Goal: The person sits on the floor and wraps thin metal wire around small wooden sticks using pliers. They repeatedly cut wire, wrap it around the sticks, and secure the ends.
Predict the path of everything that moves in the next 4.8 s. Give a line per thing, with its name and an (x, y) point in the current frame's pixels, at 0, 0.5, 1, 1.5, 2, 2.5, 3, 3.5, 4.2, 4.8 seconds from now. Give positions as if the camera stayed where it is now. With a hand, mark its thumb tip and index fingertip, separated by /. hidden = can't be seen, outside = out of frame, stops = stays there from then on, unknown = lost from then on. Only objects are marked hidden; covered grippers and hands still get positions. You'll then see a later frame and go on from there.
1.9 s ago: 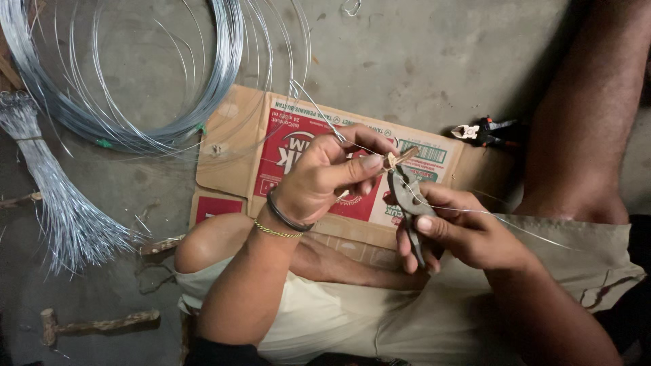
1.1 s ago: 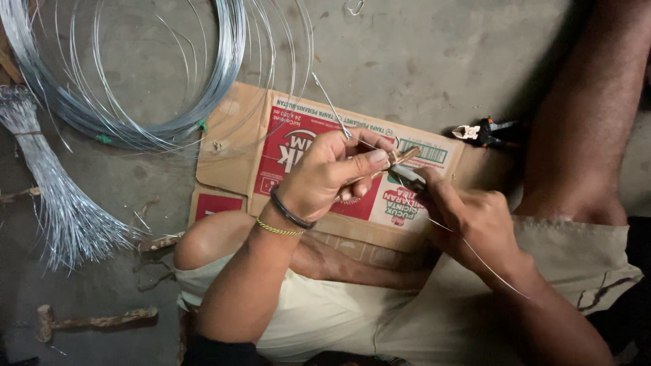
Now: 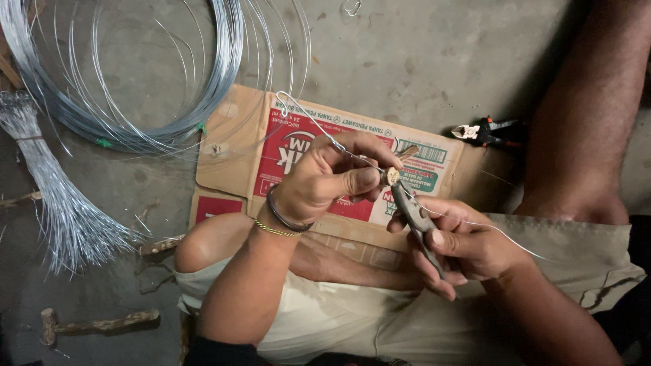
gray metal pliers: (414, 216) (420, 213) (410, 180) (409, 210) (412, 203) (388, 192) (375, 209) stops
short wooden peg: (392, 176) (399, 185) (392, 159) (388, 154) (393, 164) (361, 127) (338, 114) (291, 77) hidden hidden
thin metal wire strand: (448, 217) (446, 224) (464, 252) (479, 242) (479, 248) (475, 204) (414, 174) (389, 141) (365, 125) (355, 104)
left hand: (375, 176)/(390, 165) (384, 183)/(399, 174) (379, 158)/(391, 155) (372, 153)/(388, 147) (379, 167)/(393, 155) (356, 132)/(365, 123) (344, 122)/(341, 111) (296, 75)/(274, 49) (251, 27)/(225, 1) outside
right hand: (434, 233)/(393, 228) (428, 237)/(406, 225) (423, 213)/(420, 168) (423, 223)/(395, 211) (429, 220)/(396, 217) (394, 212)/(383, 200) (416, 218)/(438, 195) (437, 177)/(435, 168) (424, 177)/(422, 177) (424, 169)/(420, 173)

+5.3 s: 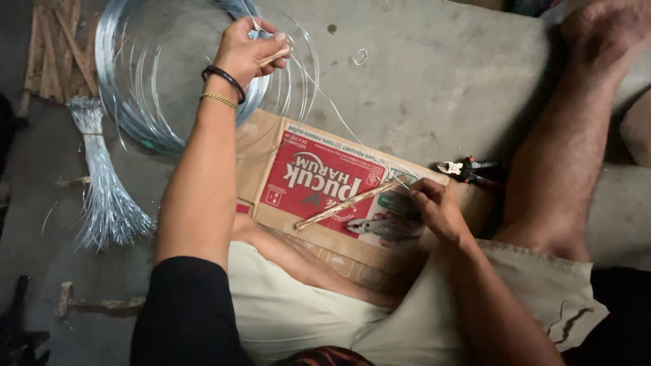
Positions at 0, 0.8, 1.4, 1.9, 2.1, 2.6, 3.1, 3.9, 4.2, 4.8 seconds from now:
short wooden peg: (275, 56) outside (41, 304) (63, 279) (60, 280) (41, 297) (30, 291) (8, 276) outside (37, 307)
thin metal wire strand: (346, 124) (253, 220) (189, 286) (180, 258) (179, 261) (174, 267) (209, 311) (175, 312) (133, 329) (102, 330)
bark-covered wooden stick: hidden outside outside outside outside outside outside (162, 309) (155, 283) (167, 282)
left hand: (281, 39)/(271, 32) outside (60, 290)/(17, 297) (78, 273)/(31, 284) (70, 271)/(40, 273) (50, 293)/(26, 296) (143, 240)/(127, 227) (26, 307)/(4, 299) (5, 317)/outside (39, 313)/(14, 321)
right hand: (414, 197)/(413, 199) (277, 243)/(274, 246) (210, 300)/(209, 295) (222, 276)/(224, 270) (221, 278)/(222, 272) (209, 282)/(199, 280) (330, 295)/(326, 274) (301, 297)/(300, 297) (201, 270)/(204, 264) (175, 218)/(182, 215)

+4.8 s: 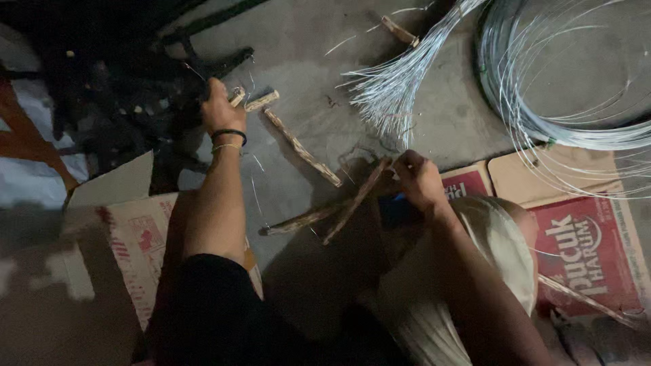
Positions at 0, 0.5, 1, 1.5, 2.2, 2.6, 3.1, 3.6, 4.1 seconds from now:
short wooden peg: (237, 98) (234, 98) (226, 96) (221, 94) (221, 95) (212, 92) (216, 91) (215, 92) (208, 91)
thin metal wire strand: (258, 165) (254, 165) (250, 167) (249, 168) (247, 164) (251, 164) (238, 157) (241, 167) (237, 163)
bark-covered wooden stick: (356, 200) (354, 202) (353, 199) (351, 205) (350, 206) (357, 199) (336, 216) (338, 214) (338, 210)
left hand: (232, 102)/(221, 90) (233, 105)/(219, 88) (224, 101)/(223, 96) (221, 103)/(210, 89) (228, 109)/(213, 95) (224, 105)/(208, 94) (233, 104)/(216, 95) (229, 108)/(213, 95) (223, 105)/(206, 93)
right hand: (396, 163)/(397, 164) (394, 169)/(396, 168) (396, 170)/(396, 166) (388, 171)/(390, 165) (376, 180)/(379, 172) (377, 180)/(375, 163) (382, 178)/(380, 167) (384, 186)/(383, 182) (385, 191)/(385, 183)

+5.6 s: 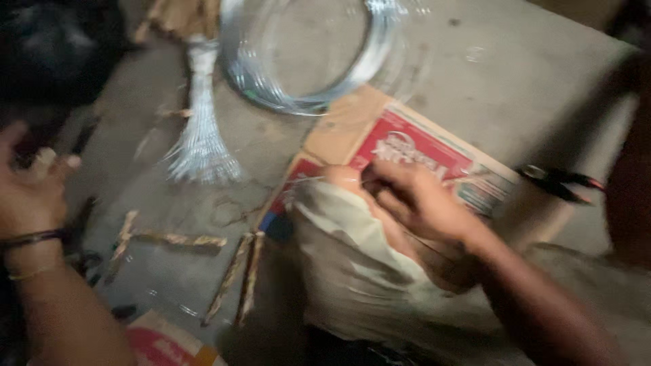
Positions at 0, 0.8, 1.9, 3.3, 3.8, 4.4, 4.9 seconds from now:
short wooden peg: (43, 163) (503, 24) stops
long wooden stick: (448, 176) (448, 176) (436, 187) (430, 185) (435, 179) (470, 178) (485, 189)
thin metal wire strand: (310, 180) (533, 172) (523, 149) (525, 147) (519, 132) (517, 147) (529, 164)
left hand: (76, 165)/(24, 138) (495, 118)/(495, 110) (530, 178)/(512, 180) (523, 176)/(511, 180) (523, 174)/(519, 173) (516, 168)/(513, 177) (525, 187)/(517, 199)
right hand: (378, 184)/(375, 189) (545, 217)/(543, 220) (531, 203)/(529, 208) (532, 187)/(536, 180) (532, 187)/(536, 180) (523, 193)/(517, 189) (540, 189)/(548, 178)

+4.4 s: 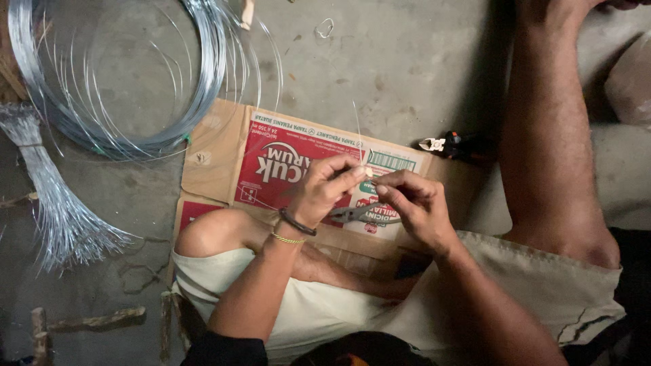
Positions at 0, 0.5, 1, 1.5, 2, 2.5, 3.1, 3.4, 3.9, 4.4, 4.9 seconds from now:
black and orange wire cutters: (453, 145) (453, 145) (453, 145) (441, 152) (433, 184) (380, 209) stops
long wooden stick: (331, 185) (349, 193) (352, 195) (283, 195) stops
thin metal wire strand: (360, 142) (371, 163) (376, 173) (360, 163) (359, 164) (360, 173) (362, 175) (362, 175) (361, 178) stops
left hand: (360, 171)/(364, 179) (369, 195)/(370, 204) (375, 200)/(381, 205) (353, 194)/(355, 193) (350, 196)/(356, 199) (352, 203)/(355, 207) (355, 205)/(356, 211) stops
right hand: (380, 190)/(376, 186) (390, 186)/(391, 176) (386, 184)/(401, 161) (449, 170)/(450, 142) (434, 192)/(416, 171) (375, 234)/(373, 208) (377, 232)/(378, 206) (380, 231)/(376, 205) (376, 233)/(374, 206) stops

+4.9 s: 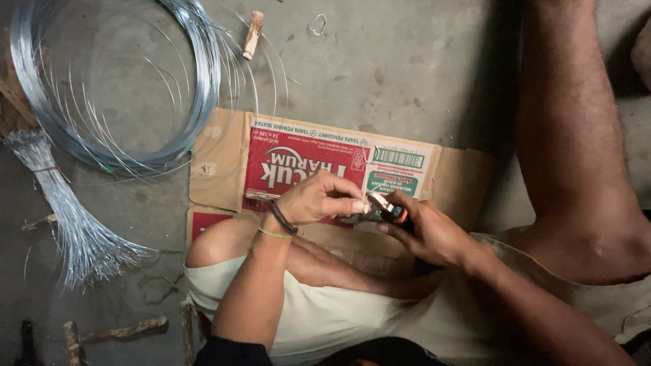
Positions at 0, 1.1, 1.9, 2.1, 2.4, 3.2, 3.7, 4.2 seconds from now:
black and orange wire cutters: (393, 209) (389, 207) (404, 187) (398, 176) (402, 168) stops
short wooden peg: (252, 35) (252, 35) (252, 35) (252, 35) (252, 35) (225, 67) (216, 96) (245, 92)
long wooden stick: (290, 200) (282, 203) (282, 200) (291, 202) (297, 206) (308, 203) (309, 197) (316, 193)
thin metal wire strand: (367, 179) (365, 180) (366, 184) (378, 195) (388, 205) hidden hidden hidden
left hand: (361, 208)/(363, 211) (362, 207)/(365, 210) (362, 211)/(365, 208) (372, 228)/(373, 222) (379, 241)/(378, 233) (386, 247)/(387, 239) (382, 237)/(389, 231) (385, 232)/(394, 223)
right hand: (380, 230)/(382, 207) (379, 229)/(379, 216) (397, 202)/(402, 184) (401, 189)/(411, 165) (360, 104)/(362, 87) (287, 44)/(270, 37) (254, 70)/(256, 58) (285, 70)/(285, 66)

